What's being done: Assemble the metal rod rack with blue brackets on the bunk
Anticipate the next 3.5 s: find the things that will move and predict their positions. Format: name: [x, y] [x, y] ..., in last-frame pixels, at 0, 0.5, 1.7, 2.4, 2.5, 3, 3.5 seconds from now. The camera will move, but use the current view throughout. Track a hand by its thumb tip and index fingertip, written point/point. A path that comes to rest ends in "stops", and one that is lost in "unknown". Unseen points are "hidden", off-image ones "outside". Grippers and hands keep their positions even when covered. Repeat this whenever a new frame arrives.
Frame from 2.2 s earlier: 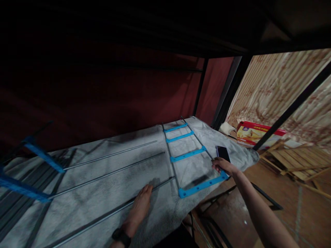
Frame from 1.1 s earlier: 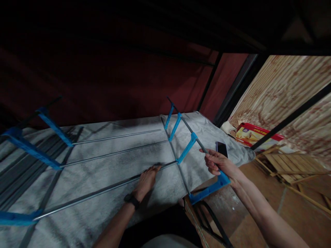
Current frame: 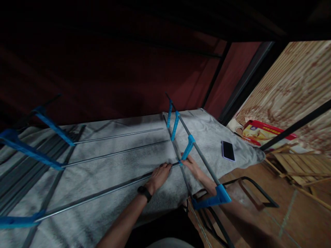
ladder-like side frame with blue brackets: [188, 151] [190, 150] [181, 156] [188, 149] [189, 150] stops
left hand: [168, 170]/[173, 167] [167, 171]/[173, 166] [155, 151]/[156, 146] [153, 148]/[158, 145] stops

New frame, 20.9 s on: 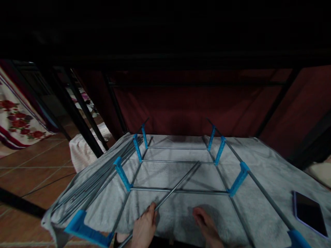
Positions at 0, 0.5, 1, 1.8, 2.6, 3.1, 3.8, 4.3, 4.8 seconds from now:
ladder-like side frame with blue brackets: [239, 180] [239, 180] [239, 180] [247, 189] [255, 202] [249, 193] [252, 193] [250, 190] [252, 196]
rack section with blue brackets and three crossbars: [151, 161] [151, 161] [151, 161] [151, 171] [147, 169] stops
gray metal rod: [163, 200] [165, 202] [163, 204] [164, 186] [173, 153] [174, 143] [174, 143] [174, 132] [175, 133]
left hand: [153, 213]/[157, 207] [155, 217]/[157, 212] [148, 231]/[153, 222] [164, 188]/[166, 184] [176, 154]/[179, 151] [179, 144]/[182, 142] [177, 143]/[181, 142] [184, 136]/[185, 132] [184, 135]/[185, 132]
right hand: [196, 213]/[194, 210] [194, 218]/[190, 216] [193, 201]/[189, 194] [194, 220]/[188, 215] [218, 156]/[225, 150] [221, 139]/[221, 135] [222, 139]/[222, 135] [222, 139]/[223, 135] [222, 138]/[224, 134]

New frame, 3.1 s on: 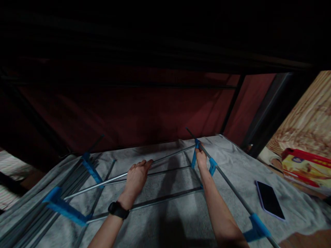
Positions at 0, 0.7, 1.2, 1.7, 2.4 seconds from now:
ladder-like side frame with blue brackets: [233, 210] [235, 208] [233, 205] [236, 211] [238, 215]
gray metal rod: [142, 167] [140, 168] [139, 153] [142, 152] [142, 151]
left hand: [149, 167]/[152, 162] [146, 169]/[151, 163] [154, 155]/[155, 149] [155, 153]/[156, 147] [156, 152]/[157, 149]

